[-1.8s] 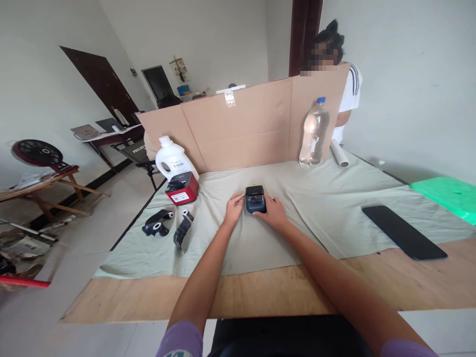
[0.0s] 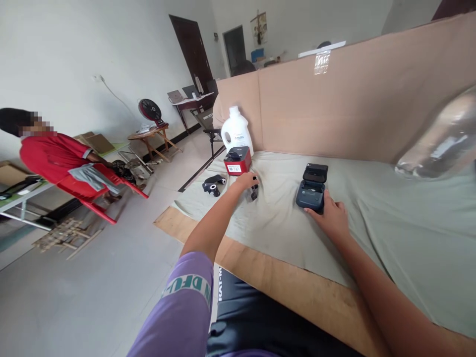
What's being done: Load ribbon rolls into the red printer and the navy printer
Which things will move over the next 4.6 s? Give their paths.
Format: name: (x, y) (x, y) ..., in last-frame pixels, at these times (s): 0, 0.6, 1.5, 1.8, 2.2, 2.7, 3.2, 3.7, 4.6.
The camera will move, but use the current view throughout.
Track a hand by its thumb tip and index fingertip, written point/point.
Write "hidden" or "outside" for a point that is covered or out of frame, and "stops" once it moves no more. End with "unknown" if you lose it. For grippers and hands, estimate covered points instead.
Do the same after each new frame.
navy portable printer: (312, 191) (310, 190) (312, 188) (313, 191) (313, 190) (313, 194) (311, 200) stops
black ribbon roll with long glossy tail: (251, 184) (231, 191) (311, 182) (310, 183) (309, 185) (312, 191) hidden hidden hidden
left hand: (259, 182)/(258, 177) (237, 181)/(237, 180) (307, 215)/(308, 194) (306, 213)/(310, 197) (306, 213)/(311, 199) (304, 208)/(307, 200) (302, 215)/(310, 215) (302, 215)/(310, 215) (300, 199)/(298, 190)
right hand: (307, 207)/(325, 191) (308, 203)/(323, 188) (314, 179)/(309, 177) (314, 183)/(311, 180) (313, 187)/(311, 184) (321, 175)/(317, 169) (315, 187)/(313, 183) (313, 188)/(313, 182) (316, 187)/(316, 187)

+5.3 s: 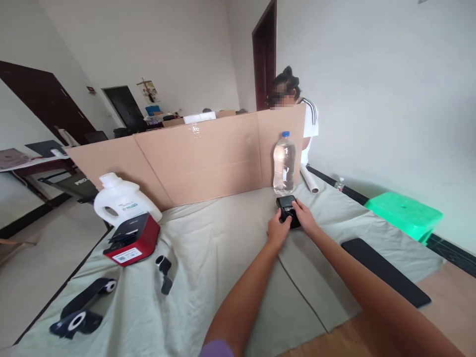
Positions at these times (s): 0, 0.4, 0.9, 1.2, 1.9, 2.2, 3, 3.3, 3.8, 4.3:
red printer with black lid: (132, 240) (132, 240) (136, 238) (139, 232) (224, 243) (224, 248) (223, 248) (223, 248) (224, 247) (221, 250)
left hand: (289, 217)/(280, 207) (248, 218)/(245, 208) (110, 245)/(117, 243) unknown
right hand: (292, 201)/(291, 198) (283, 203)/(288, 191) (141, 245)/(146, 226) (131, 249)/(148, 216) (228, 263)/(240, 225) (225, 269)/(239, 230) (227, 268)/(237, 231) (227, 267)/(237, 233) (226, 267)/(235, 236) (226, 269)/(237, 231)

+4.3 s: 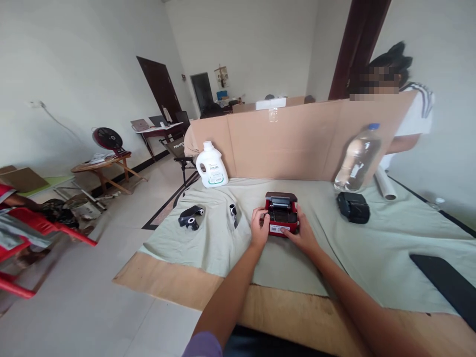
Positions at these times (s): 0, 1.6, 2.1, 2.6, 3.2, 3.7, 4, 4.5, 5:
black ribbon roll with wide core: (234, 213) (234, 213) (234, 213) (235, 210) (266, 201) (269, 214) (274, 213) (278, 210) (282, 216)
right hand: (283, 229)/(298, 206) (211, 204)/(214, 201) (208, 199)/(216, 196) (235, 207)/(234, 205) (270, 196)/(268, 190) (274, 204)/(269, 203) (278, 210)/(275, 208) (285, 209)/(281, 207) (293, 185)/(293, 186)

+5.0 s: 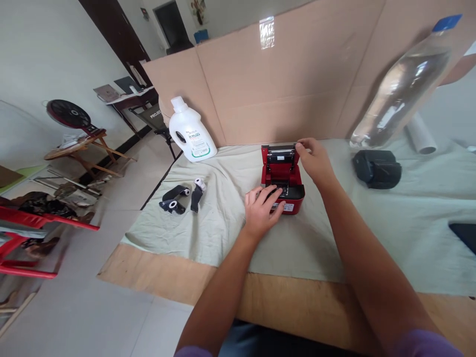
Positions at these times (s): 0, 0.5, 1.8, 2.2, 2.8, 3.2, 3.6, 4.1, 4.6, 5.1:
red printer with black lid: (283, 181) (283, 184) (282, 185) (282, 184) (282, 184) (282, 187) (281, 189) (282, 190) (282, 189) (221, 153)
left hand: (282, 201)/(281, 191) (281, 200)/(275, 186) (280, 200)/(267, 184) (280, 200)/(267, 181) (279, 200)/(267, 180) (279, 200)/(269, 182) (264, 183)/(262, 168) (269, 183)/(271, 167) (265, 184)/(266, 178) (205, 151)/(207, 150)
right hand: (298, 145)/(297, 147) (297, 177)/(295, 161) (298, 178)/(294, 163) (302, 176)/(295, 163) (301, 176)/(295, 162) (298, 180)/(295, 163) (298, 179)/(294, 163) (298, 178)/(291, 163) (302, 186)/(296, 177) (218, 159)/(225, 142)

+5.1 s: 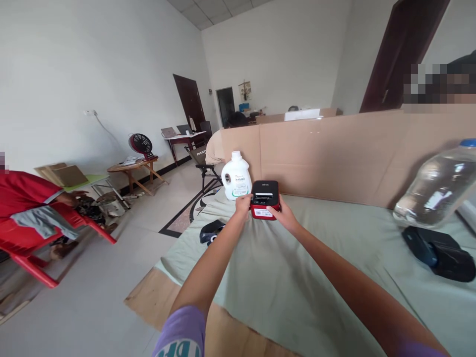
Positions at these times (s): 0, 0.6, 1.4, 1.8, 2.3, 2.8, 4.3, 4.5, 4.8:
navy portable printer: (439, 254) (439, 254) (439, 254) (429, 251) (352, 252) (322, 252) stops
red printer with black lid: (266, 199) (240, 203) stops
left hand: (253, 195)/(254, 195) (227, 198)/(228, 198) (240, 229)/(236, 230) (269, 226)/(260, 218) (349, 311)/(344, 286) (342, 301)/(339, 307) (317, 243)/(312, 248) unknown
right hand: (267, 206)/(272, 191) (240, 207)/(244, 197) outside (420, 245)/(452, 244) (344, 252)/(365, 234) (314, 248)/(339, 231) (351, 250)/(338, 260) stops

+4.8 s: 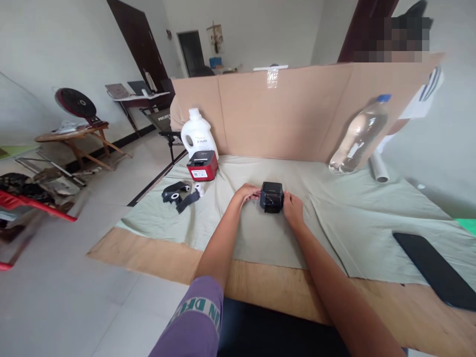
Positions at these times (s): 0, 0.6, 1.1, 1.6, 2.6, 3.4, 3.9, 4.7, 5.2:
black ribbon roll with long glossy tail: hidden hidden hidden hidden (268, 192) (212, 189) (203, 201) stops
black ribbon roll with white ends: (193, 195) (193, 195) (193, 195) (193, 195) (193, 195) (192, 196) (191, 196) (194, 185) (198, 179)
left hand: (266, 187)/(262, 194) (265, 188)/(262, 194) (263, 190)/(262, 190) (264, 188)/(264, 185) (269, 188)/(269, 187) (220, 180)/(220, 180) (203, 187)/(203, 181) (199, 183)/(199, 175) (203, 182)/(203, 174)
right hand: (287, 191)/(281, 202) (286, 191)/(283, 203) (287, 191)/(282, 202) (287, 190)/(281, 201) (282, 193)/(278, 194) stops

